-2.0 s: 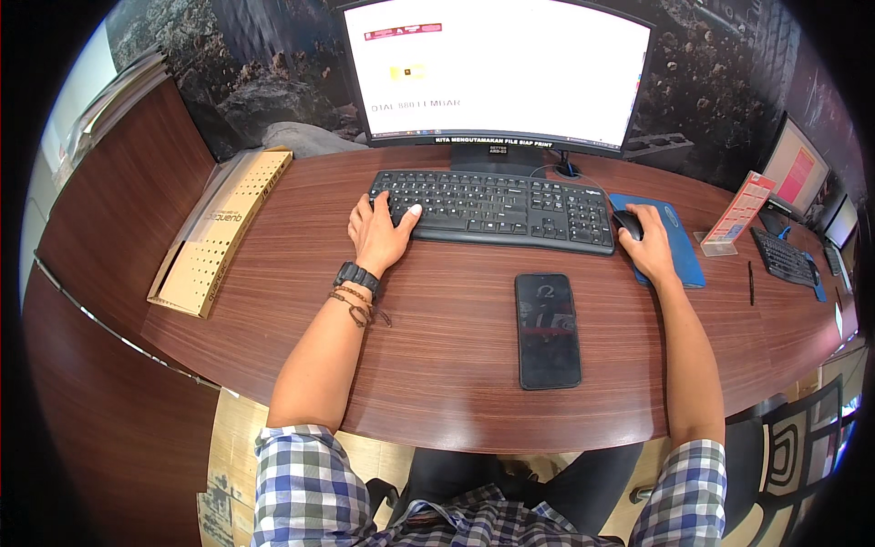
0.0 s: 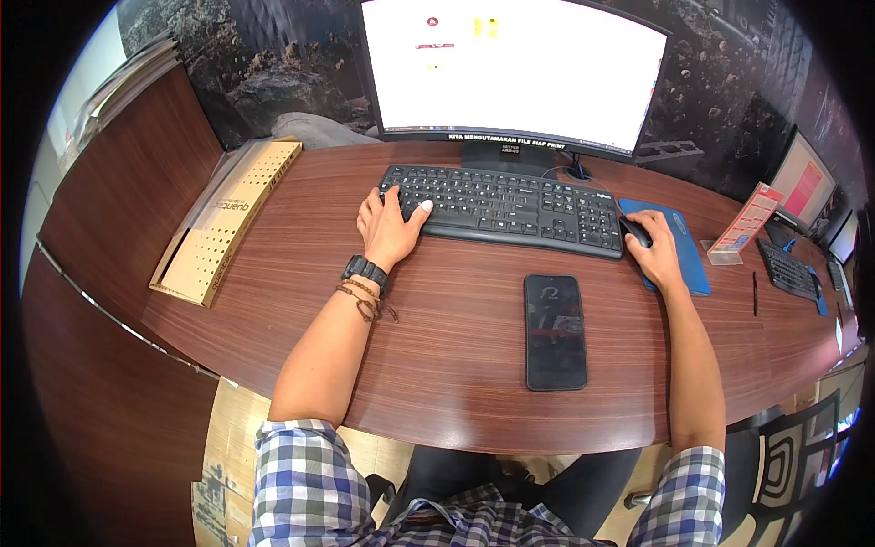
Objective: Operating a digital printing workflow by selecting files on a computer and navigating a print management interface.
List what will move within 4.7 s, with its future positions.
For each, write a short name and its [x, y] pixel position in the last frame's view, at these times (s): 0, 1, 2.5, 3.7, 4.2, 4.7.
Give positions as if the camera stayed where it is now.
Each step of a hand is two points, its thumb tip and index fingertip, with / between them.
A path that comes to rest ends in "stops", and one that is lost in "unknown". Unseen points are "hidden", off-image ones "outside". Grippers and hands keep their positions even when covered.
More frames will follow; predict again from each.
black computer mouse: [637, 232] [639, 232] [642, 232] [656, 225] [654, 237] [652, 232]
right hand: [631, 237]/[632, 218] [633, 237]/[635, 219] [635, 234]/[637, 217] [649, 228]/[658, 201] [647, 238]/[658, 211] [648, 235]/[656, 212]

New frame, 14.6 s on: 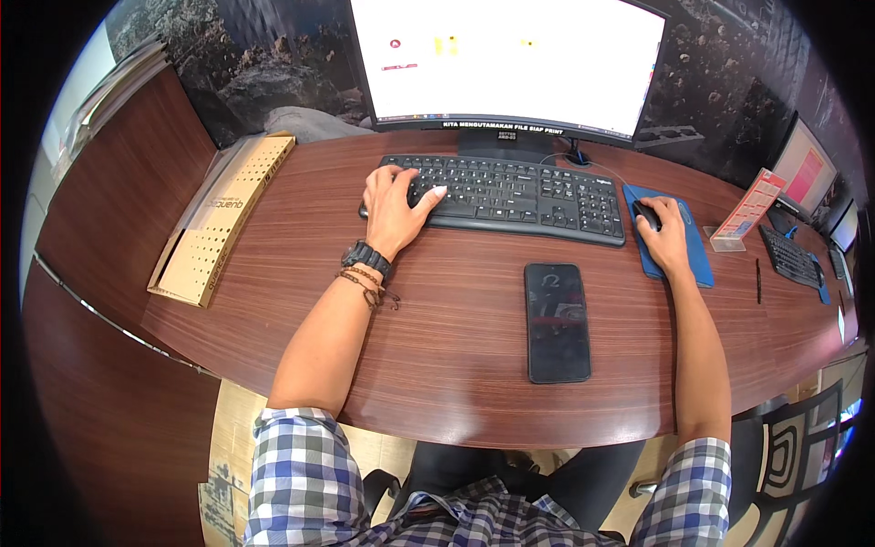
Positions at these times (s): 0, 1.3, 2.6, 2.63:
left hand: [438, 193]/[412, 174] [438, 195]/[425, 187] stops

